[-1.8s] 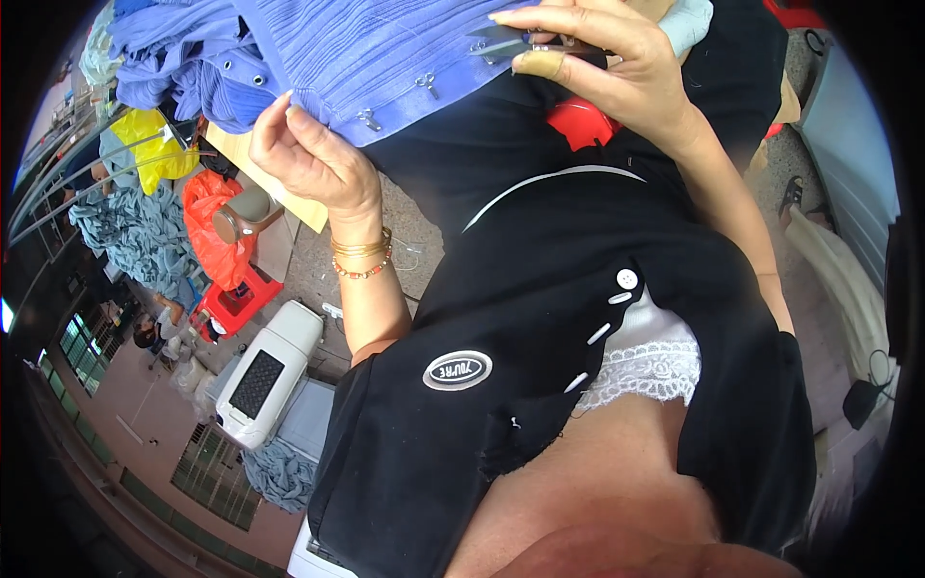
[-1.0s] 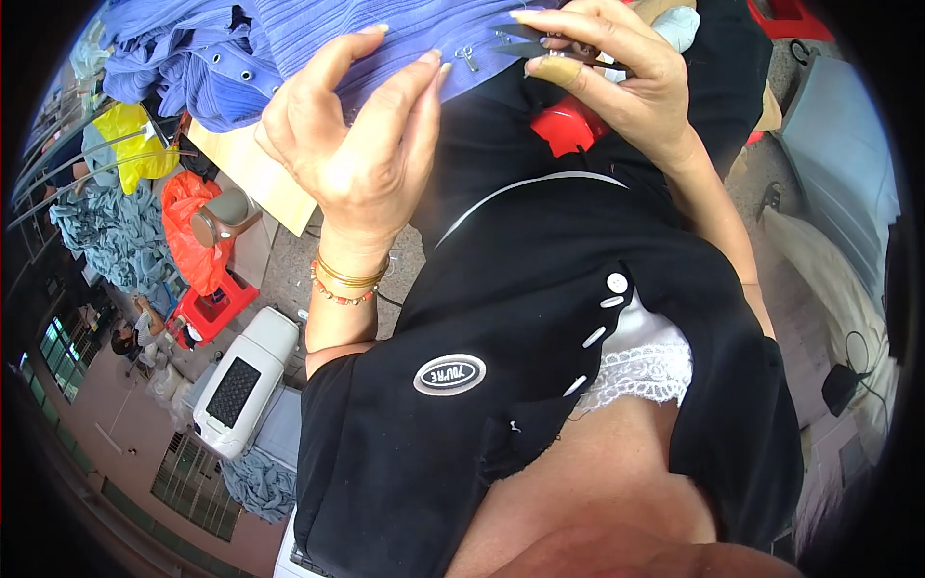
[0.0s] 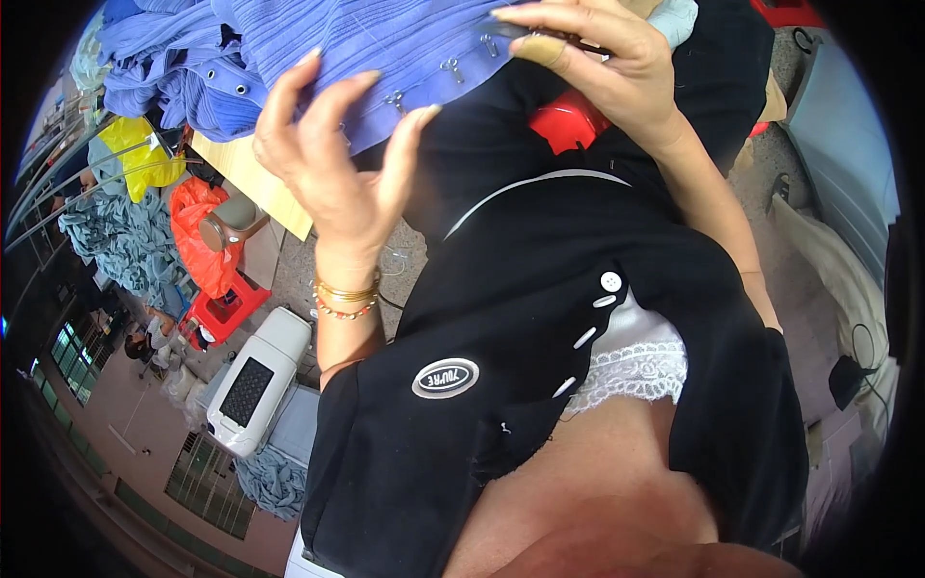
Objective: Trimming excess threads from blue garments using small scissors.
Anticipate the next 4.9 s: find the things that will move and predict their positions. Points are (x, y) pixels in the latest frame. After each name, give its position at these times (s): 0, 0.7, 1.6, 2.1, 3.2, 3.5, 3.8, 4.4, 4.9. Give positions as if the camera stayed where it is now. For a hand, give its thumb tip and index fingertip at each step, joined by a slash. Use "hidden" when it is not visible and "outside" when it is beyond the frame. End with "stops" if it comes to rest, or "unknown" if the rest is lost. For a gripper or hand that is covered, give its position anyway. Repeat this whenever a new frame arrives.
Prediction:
small thread scissors: (543, 36) (513, 29) (445, 52) (401, 62) (479, 44) (466, 46) (517, 6) hidden hidden
blue ribbed garment with metal hooks: (397, 40) (383, 53) (365, 48) (341, 57) (386, 11) (388, 8) (383, 17) (385, 41) (384, 58)
left hand: (421, 109)/(367, 72) (308, 114)/(298, 106) (363, 92)/(343, 86) (367, 121)/(344, 117) (387, 44)/(383, 40) (385, 41)/(383, 40) (333, 55)/(319, 46) (266, 100)/(269, 80) (278, 104)/(273, 94)
right hand: (516, 52)/(500, 5) (508, 59)/(481, 8) (461, 72)/(404, 35) (418, 78)/(376, 38) (477, 66)/(456, 19) (462, 62)/(443, 21) (487, 25)/outside outside outside

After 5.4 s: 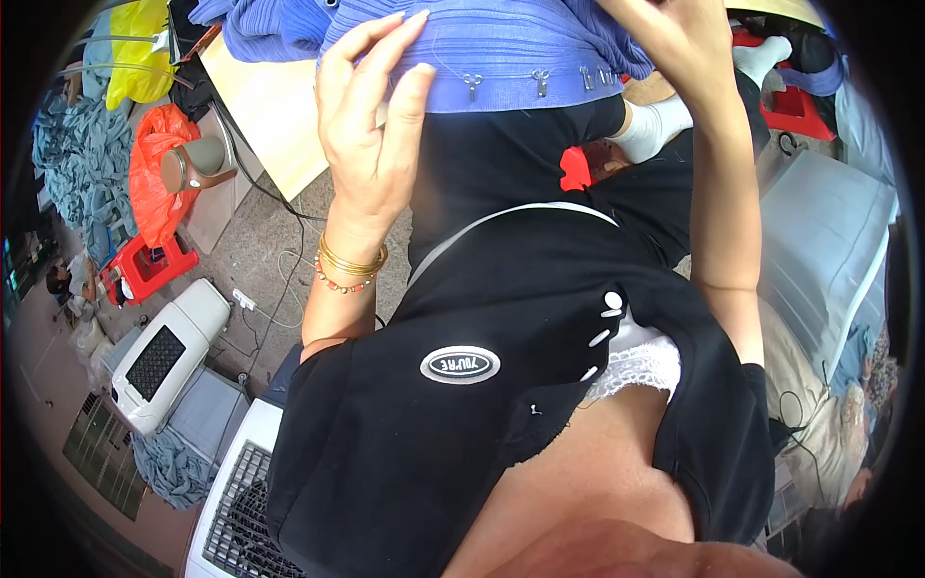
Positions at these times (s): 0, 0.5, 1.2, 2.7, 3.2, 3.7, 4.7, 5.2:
small thread scissors: hidden (561, 67) (505, 83) (593, 85) (586, 87) (574, 88) (625, 80) (602, 93)
blue ribbed garment with metal hooks: (491, 40) (476, 34) (456, 42) (478, 43) stops
left hand: (421, 69)/(421, 23) (447, 73)/(436, 44) (411, 72)/(418, 63) (498, 114)/(462, 88) (493, 98)/(480, 97) (493, 91)/(475, 88) (511, 85)/(513, 56) (538, 88)/(539, 80)
right hand: outside (555, 90)/(544, 34) (524, 110)/(510, 64) (579, 106)/(591, 55) (577, 110)/(588, 61) (569, 107)/(574, 57) (612, 93)/(629, 56) (597, 106)/(605, 68)

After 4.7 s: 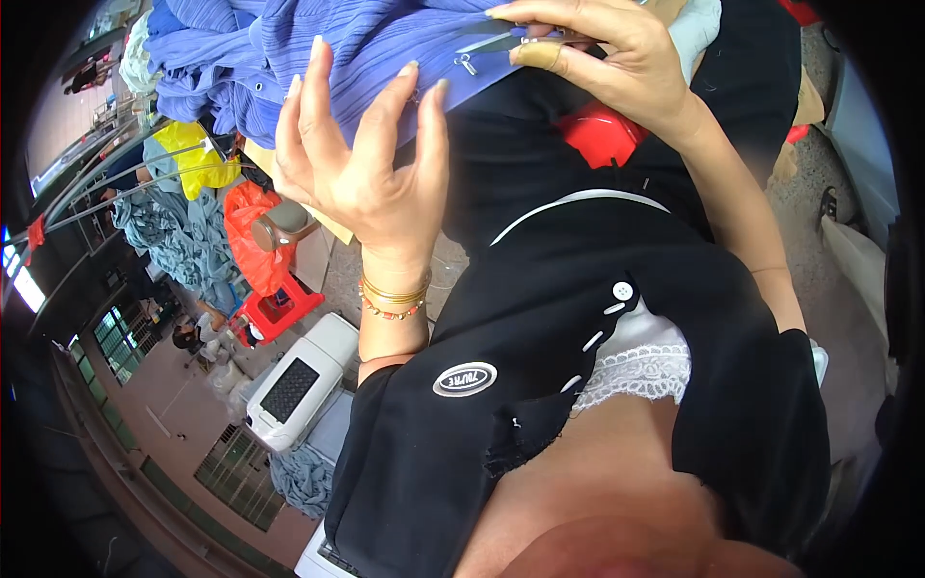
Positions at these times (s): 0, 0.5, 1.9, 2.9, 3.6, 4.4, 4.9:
small thread scissors: (523, 33) (516, 58) (509, 5) (490, 5) (448, 68) (529, 58) (495, 58)
blue ribbed garment with metal hooks: (390, 40) (390, 40) (390, 40) (396, 47) (378, 49) (422, 24) (422, 24)
left hand: (439, 96)/(411, 76) (454, 88)/(445, 83) (324, 141)/(298, 136) (410, 91)/(392, 71) (376, 85)/(372, 74) (440, 72)/(428, 58) (446, 51)/(433, 39)
right hand: (523, 53)/(505, 7) (522, 73)/(502, 32) (483, 54)/(463, 12) (489, 37)/outside (447, 79)/(419, 46) (528, 79)/(503, 31) (506, 70)/(488, 43)

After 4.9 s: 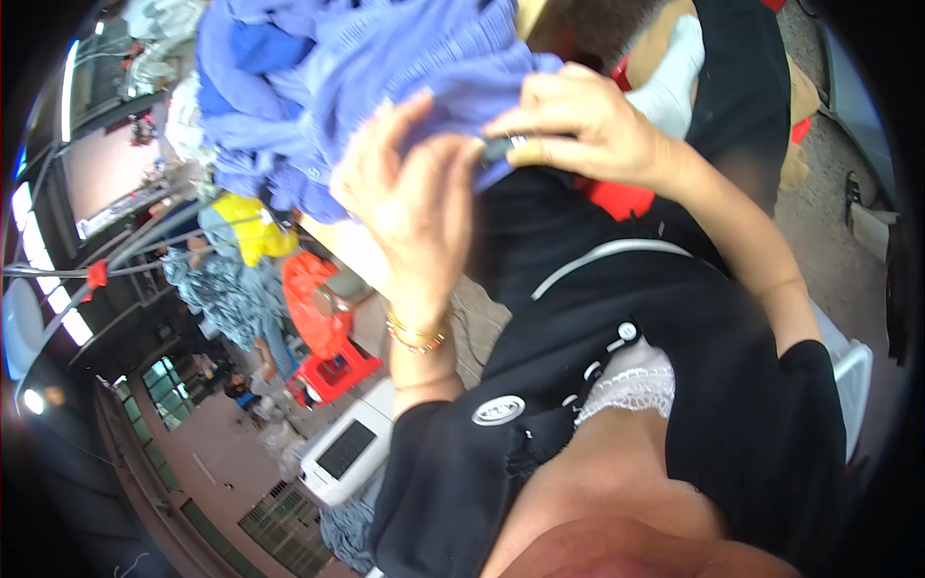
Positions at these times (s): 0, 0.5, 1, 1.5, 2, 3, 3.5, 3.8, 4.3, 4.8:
small thread scissors: (509, 146) (561, 100) (521, 80) (549, 119) (543, 164) hidden hidden (437, 36) (433, 134) (413, 151)
blue ribbed garment with metal hooks: (426, 69) (431, 101) (442, 156) (456, 157) (458, 155) (441, 165) (426, 136) (433, 121) (389, 160) (388, 164)
left hand: (468, 147)/(456, 139) (360, 188)/(360, 169) (372, 192)/(367, 187) (481, 199)/(458, 181) (483, 192)/(472, 186) (355, 213)/(353, 194) (379, 217)/(352, 201) (409, 185)/(394, 161) (387, 186)/(378, 187) unknown
right hand: (519, 156)/(501, 133) (548, 124)/(530, 86) (501, 106)/(501, 95) (539, 149)/(512, 98) (550, 181)/(514, 148) (392, 35)/(390, 29) (377, 70)/(370, 50) (403, 78)/(368, 37) (455, 154)/(410, 136) (429, 170)/(394, 144)

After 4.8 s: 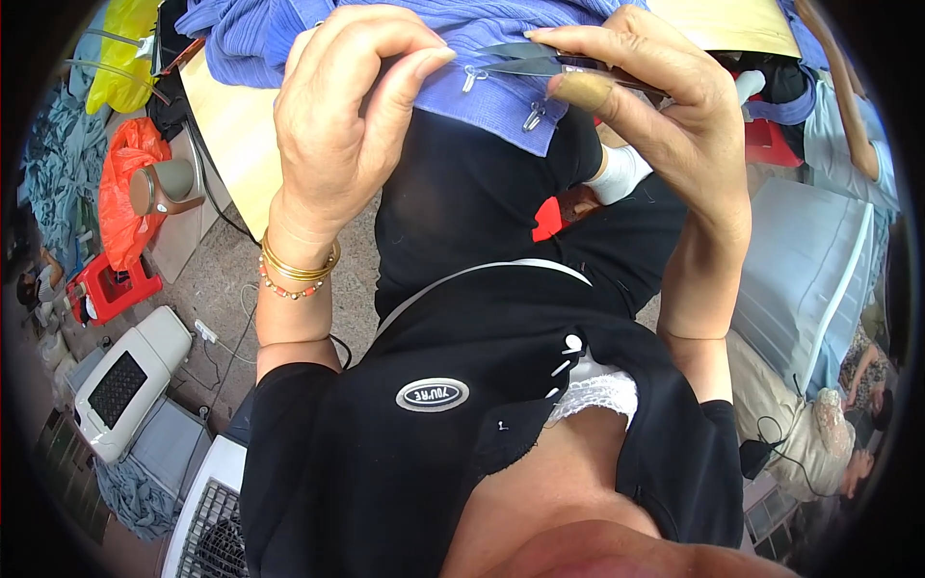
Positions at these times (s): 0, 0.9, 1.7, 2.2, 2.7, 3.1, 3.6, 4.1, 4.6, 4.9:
small thread scissors: (561, 62) (496, 48) (608, 115) (581, 125) (589, 116) (620, 95) (709, 130) (743, 100) (796, 146) (808, 164)
blue ribbed garment with metal hooks: (463, 39) (446, 46) (500, 55) (516, 41) (513, 30) (512, 46) (630, 38) (669, 89) (655, 100) (646, 104)
right hand: (555, 94)/(541, 34) (499, 78)/(486, 25) (594, 140)/(594, 85) (574, 156)/(583, 91) (584, 142)/(597, 88) (602, 112)/(609, 70) (673, 139)/(710, 95) (719, 90)/(682, 59) (781, 143)/(768, 118) (793, 160)/(785, 142)

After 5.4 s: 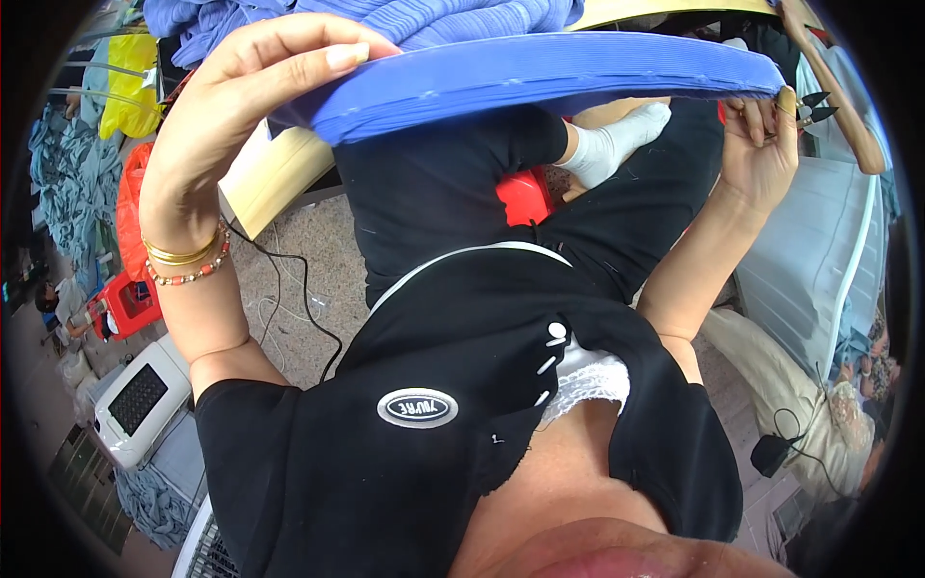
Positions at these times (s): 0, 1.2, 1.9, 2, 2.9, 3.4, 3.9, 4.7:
small thread scissors: (802, 110) (796, 106) (756, 79) (745, 78) (632, 31) (377, 83) (360, 78) (854, 274)
blue ribbed garment with metal hooks: (506, 65) (472, 52) (474, 62) (469, 63) (374, 66) (321, 57) (305, 61) (705, 55)
left hand: (349, 53)/(383, 54) (300, 103)/(313, 90) (302, 106)/(320, 80) (297, 116)/(313, 88) (232, 97)/(263, 84) (230, 89)/(268, 69) (225, 83)/(263, 66) outside
right hand: (788, 102)/(779, 90) (784, 91)/(782, 98) (740, 62)/(742, 73) (730, 65)/(732, 78) (625, 37)/(624, 3) (399, 108)/(350, 54) (389, 95)/(326, 67) (845, 245)/(850, 177)

